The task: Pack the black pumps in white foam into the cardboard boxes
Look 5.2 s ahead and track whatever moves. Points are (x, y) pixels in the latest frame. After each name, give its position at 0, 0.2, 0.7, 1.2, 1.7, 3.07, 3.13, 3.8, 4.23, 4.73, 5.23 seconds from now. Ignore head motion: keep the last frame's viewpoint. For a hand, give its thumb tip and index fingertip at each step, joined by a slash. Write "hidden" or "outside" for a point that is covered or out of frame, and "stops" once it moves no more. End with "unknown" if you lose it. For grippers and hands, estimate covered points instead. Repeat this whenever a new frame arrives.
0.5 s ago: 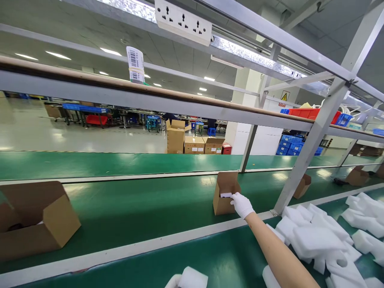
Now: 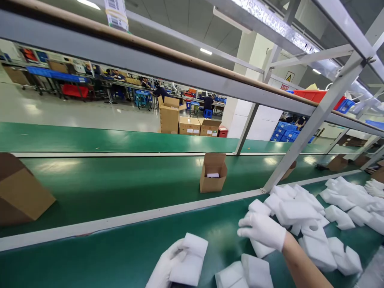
white foam sleeve: (189, 259) (188, 257) (185, 256) (177, 245) (179, 245) (183, 244) (184, 245) (184, 244) (181, 249) (180, 255) (170, 239)
white foam sleeve: (257, 272) (253, 274) (234, 248) (198, 281) stops
white foam sleeve: (231, 277) (231, 277) (223, 287) outside outside hidden hidden hidden hidden hidden hidden
white foam sleeve: (262, 247) (262, 247) (262, 247) (262, 247) (255, 239) (255, 234) stops
left hand: (190, 248)/(192, 246) (188, 249)/(191, 246) (185, 253)/(186, 243) (173, 243)/(175, 233) (173, 243)/(175, 230) unknown
right hand: (240, 229)/(242, 234) (259, 280)/(249, 249) (242, 257)/(234, 245) (221, 250)/(221, 237) (242, 236)/(245, 228) (188, 249)/(188, 242) (189, 248)/(189, 240) (187, 254)/(187, 241) (188, 250)/(187, 243) (186, 252)/(189, 254) (189, 243)/(188, 251)

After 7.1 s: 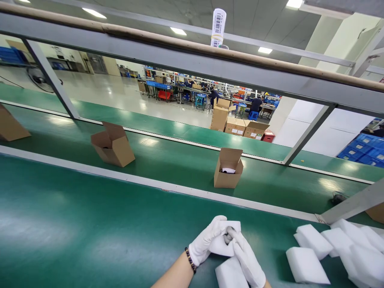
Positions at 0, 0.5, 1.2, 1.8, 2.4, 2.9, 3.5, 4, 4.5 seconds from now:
white foam sleeve: (224, 238) (223, 236) (222, 233) (220, 230) (219, 229) (220, 225) (218, 220) (214, 216) (212, 229)
black pump with wires: (338, 198) (338, 198) (338, 198) (338, 198) (338, 198) (338, 198) (276, 187) (240, 197) (204, 220)
left hand: (224, 230)/(225, 220) (224, 226)/(222, 216) (222, 223)/(218, 212) unknown
right hand: (234, 243)/(226, 229) (232, 241)/(225, 227) (232, 241)/(226, 233) (233, 238)/(228, 226) (233, 238)/(228, 228) (243, 220)/(239, 220) (275, 191)/(278, 190) (248, 191)/(249, 196) (225, 214)/(229, 217)

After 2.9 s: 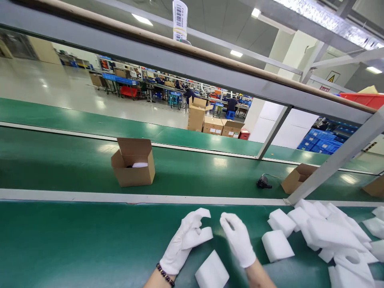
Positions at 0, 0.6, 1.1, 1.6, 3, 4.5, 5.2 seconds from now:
white foam sleeve: (198, 228) (194, 220) (182, 220) (159, 248) (150, 216) (202, 205) (210, 171)
black pump with wires: (263, 182) (251, 180) (215, 196) (178, 227) (157, 195) (206, 194) (211, 167)
small open cardboard box: (299, 180) (299, 180) (299, 180) (299, 180) (299, 180) (299, 180) (213, 170)
left hand: (191, 219)/(199, 213) (187, 216)/(193, 210) (181, 218)/(186, 212) (182, 221)/(194, 210) unknown
right hand: (221, 217)/(218, 218) (251, 183)/(253, 182) (224, 188)/(226, 192) (201, 216)/(206, 218) (177, 203)/(179, 186) (199, 214)/(210, 183) (211, 178)/(212, 163)

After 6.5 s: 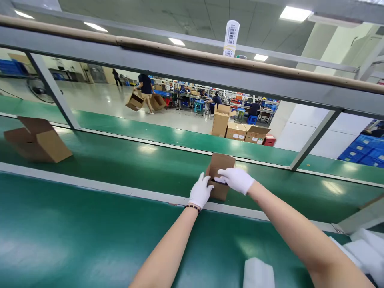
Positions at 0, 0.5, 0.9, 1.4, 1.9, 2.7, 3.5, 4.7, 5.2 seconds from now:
white foam sleeve: (220, 179) (223, 194) (223, 194) (223, 194) (223, 194) hidden hidden hidden hidden
white foam sleeve: (259, 274) (259, 274) (256, 257) (238, 250) (248, 259) hidden (238, 240) hidden (238, 249)
white foam sleeve: outside outside outside outside outside outside (322, 280) (276, 287) (280, 263)
small open cardboard box: (219, 178) (132, 173) stops
left hand: (211, 185)/(209, 178) (252, 262)/(244, 241) (260, 265)/(244, 235) (234, 229)/(231, 222) (244, 242)/(246, 229) unknown
right hand: (222, 181)/(221, 182) outside/(270, 252) (272, 274)/(275, 241) (254, 268)/(246, 257) (255, 256)/(252, 242) (265, 258)/(261, 263) (319, 277)/(318, 254) outside/(257, 284) (271, 276)/(280, 261)

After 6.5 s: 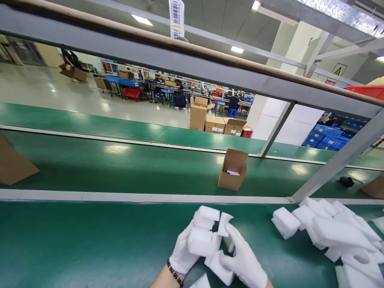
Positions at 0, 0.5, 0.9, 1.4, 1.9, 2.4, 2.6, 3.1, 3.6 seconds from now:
white foam sleeve: (221, 250) (227, 242) (225, 243) (223, 246) (228, 246) (228, 251) (232, 259) (239, 262) (225, 270)
right hand: (226, 258)/(225, 227) (236, 235)/(232, 231) (229, 238)/(227, 231) (224, 254)/(226, 223) (230, 244)/(228, 244) (227, 244)/(226, 259) (233, 241)/(231, 255) (243, 232)/(239, 240) (249, 225)/(243, 225)

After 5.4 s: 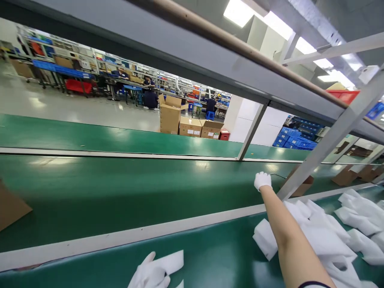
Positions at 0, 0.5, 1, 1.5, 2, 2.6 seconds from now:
white foam sleeve: hidden hidden (163, 280) outside outside outside
black pump with wires: (259, 184) (257, 179) (238, 176) outside outside hidden
right hand: (255, 179)/(258, 177) (254, 180)/(258, 177) (242, 170)/(243, 173) outside/(228, 271) outside outside

